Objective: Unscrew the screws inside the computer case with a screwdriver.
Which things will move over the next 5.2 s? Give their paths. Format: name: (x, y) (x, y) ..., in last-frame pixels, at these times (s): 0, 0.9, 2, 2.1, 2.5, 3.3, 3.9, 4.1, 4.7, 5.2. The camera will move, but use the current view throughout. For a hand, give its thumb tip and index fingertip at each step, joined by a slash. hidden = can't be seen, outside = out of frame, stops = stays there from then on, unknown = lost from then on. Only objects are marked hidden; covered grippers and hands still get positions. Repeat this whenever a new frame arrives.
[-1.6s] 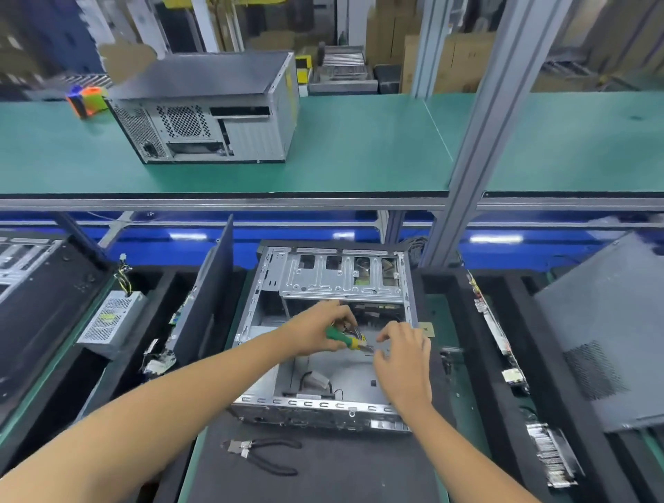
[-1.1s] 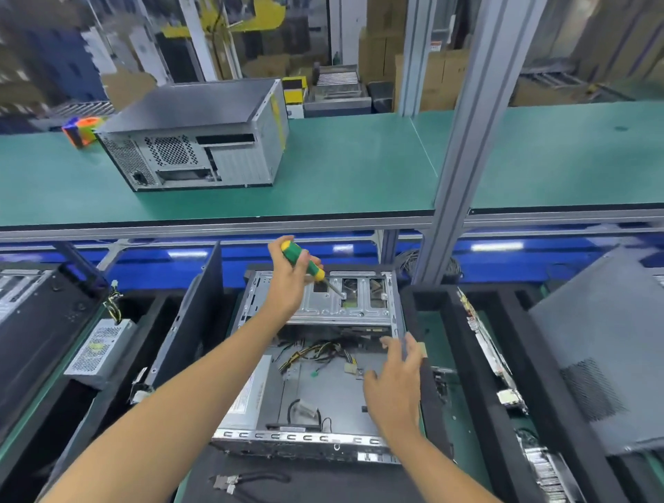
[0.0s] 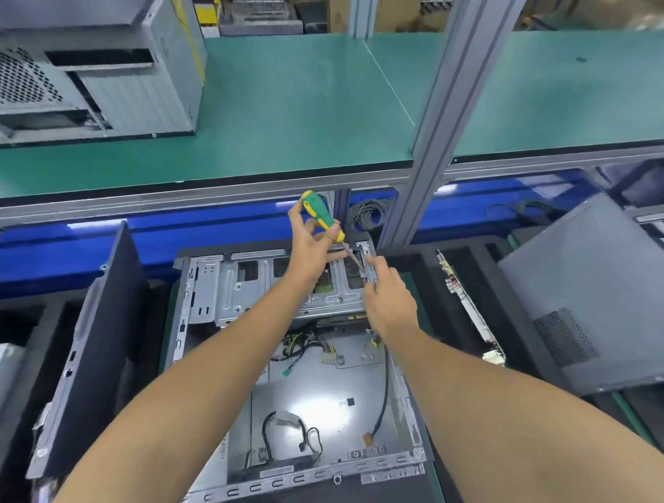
green and yellow screwdriver: (332, 227) (360, 229) (352, 241) (358, 241) (366, 242) (376, 235) (369, 233) (366, 238) (363, 241) (361, 246)
left hand: (337, 228)/(312, 202) (359, 237)/(370, 188) (344, 245)/(365, 210) (342, 228)/(372, 210) (386, 227)/(375, 209) (388, 244)/(381, 236) (384, 245)/(374, 241) (372, 268)/(364, 253) (364, 274)/(357, 263) (364, 274)/(357, 267)
right hand: (373, 283)/(367, 260) (373, 281)/(369, 260) (357, 283)/(366, 261) (358, 284)/(366, 261) (355, 285)/(368, 264) (366, 285)/(380, 263) (356, 188)/(375, 206) (356, 202)/(370, 215) (358, 213)/(357, 215) (358, 226)/(350, 226)

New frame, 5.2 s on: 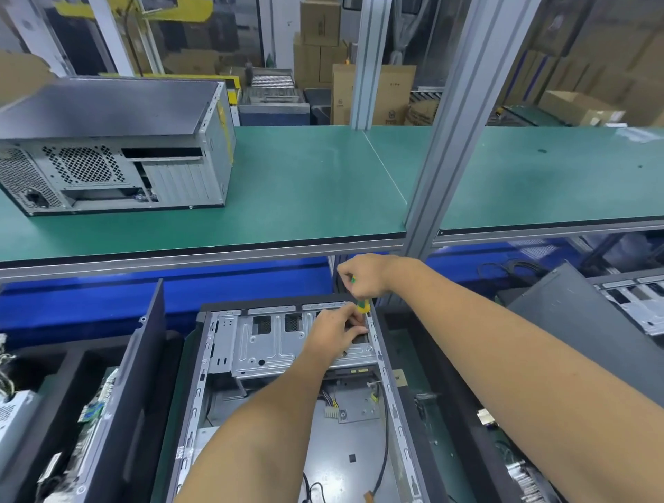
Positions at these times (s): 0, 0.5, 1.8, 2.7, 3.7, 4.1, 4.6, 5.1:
right hand: (362, 289)/(355, 289) (367, 289)/(362, 287) (356, 292)/(352, 285) (366, 284)/(366, 283) (363, 280)/(365, 277) (365, 276)/(366, 276) (362, 296)/(361, 285) (362, 275)/(375, 274)

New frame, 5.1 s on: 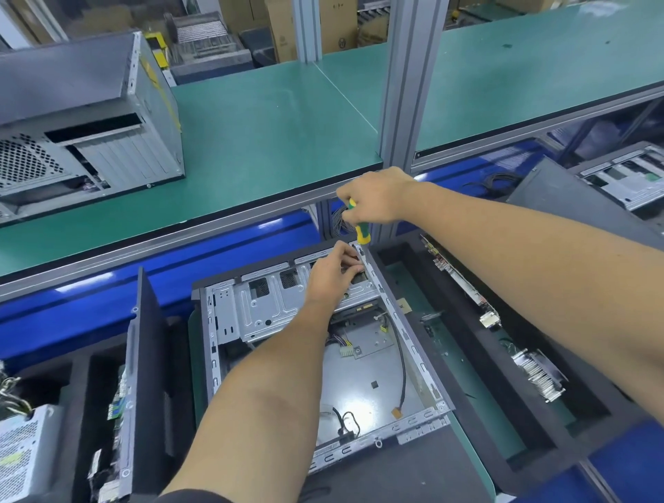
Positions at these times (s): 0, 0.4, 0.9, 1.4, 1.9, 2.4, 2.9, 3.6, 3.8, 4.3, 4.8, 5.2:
green and yellow screwdriver: (362, 234) (368, 243) (333, 244) (314, 250) (314, 253) (311, 255) (311, 257) (309, 256) (312, 256) (314, 258) (310, 256) (309, 261)
left hand: (362, 268)/(356, 258) (350, 257)/(331, 239) (305, 251)/(311, 254) (315, 276)/(313, 274) (320, 280)/(313, 278) (320, 280)/(313, 281) stops
right hand: (347, 214)/(359, 209) (352, 220)/(364, 217) (324, 218)/(340, 216) (306, 223)/(316, 225) (303, 225)/(315, 227) (296, 234)/(308, 232) (294, 230)/(306, 232) (310, 238)/(301, 245) (297, 232)/(307, 234) (304, 234)/(309, 238) (312, 240)/(301, 240) (309, 250)/(298, 244)

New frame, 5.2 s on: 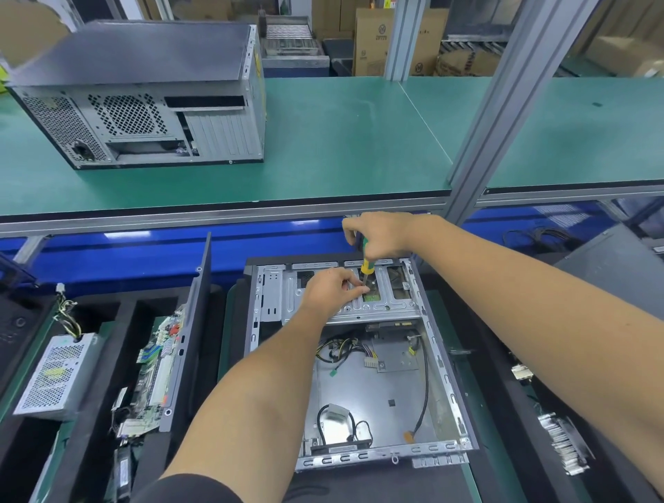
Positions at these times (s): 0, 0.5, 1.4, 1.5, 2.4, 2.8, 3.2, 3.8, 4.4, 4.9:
green and yellow screwdriver: (367, 265) (366, 265) (366, 262) (366, 261) (370, 262) (366, 263) (367, 260) (388, 267) (383, 277) (387, 276)
right hand: (370, 255)/(360, 247) (352, 242)/(361, 238) (366, 240)/(354, 240) (367, 246)/(350, 238) (358, 234)/(366, 233) (360, 240)/(360, 239) (362, 242)/(367, 235) (383, 248)/(393, 240) (372, 260)/(382, 253) (379, 261)/(388, 252)

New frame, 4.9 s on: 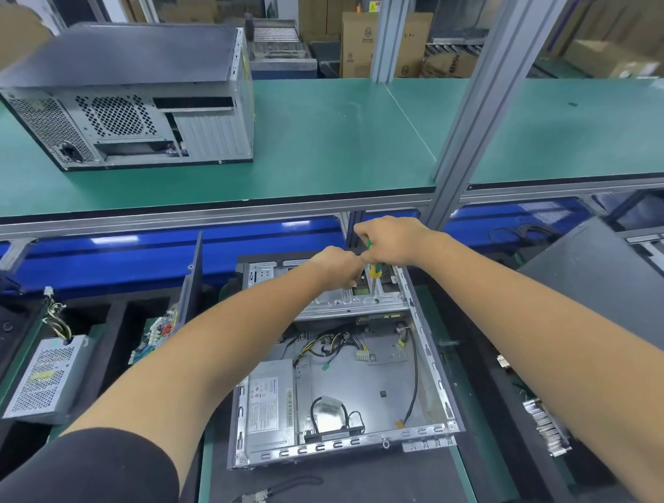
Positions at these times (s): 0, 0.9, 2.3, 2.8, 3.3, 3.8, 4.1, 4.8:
green and yellow screwdriver: (375, 270) (376, 269) (364, 268) stops
left hand: (351, 277)/(349, 274) (351, 281)/(350, 274) (357, 295)/(353, 294) (354, 295)/(353, 295) (353, 294)/(352, 296) (360, 301)/(354, 296) stops
right hand: (367, 255)/(375, 246) (371, 253)/(378, 244) (361, 248)/(374, 242) (356, 249)/(368, 244) (356, 249)/(367, 244) (373, 261)/(359, 264) (357, 249)/(368, 253) (375, 255)/(355, 262)

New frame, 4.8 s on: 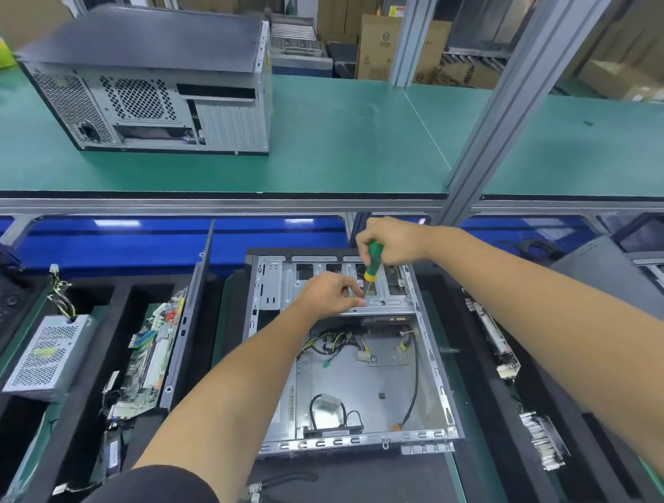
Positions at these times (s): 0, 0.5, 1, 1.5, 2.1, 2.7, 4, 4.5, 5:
green and yellow screwdriver: (371, 272) (370, 274) (370, 276) (371, 276) (372, 273) (375, 266) (419, 269) (420, 269) (422, 275)
left hand: (368, 300)/(359, 297) (367, 301)/(360, 297) (367, 301)/(361, 298) (368, 303)/(361, 298) (355, 290)/(357, 292) (368, 303)/(361, 297) (409, 295)/(404, 291) (410, 295)/(406, 294) (407, 299)/(404, 297)
right hand: (387, 257)/(367, 262) (372, 264)/(369, 256) (379, 257)/(369, 255) (364, 254)/(375, 252) (387, 259)/(374, 255) (387, 250)/(377, 245) (422, 251)/(424, 247) (422, 252)/(426, 247) (413, 253)/(423, 251)

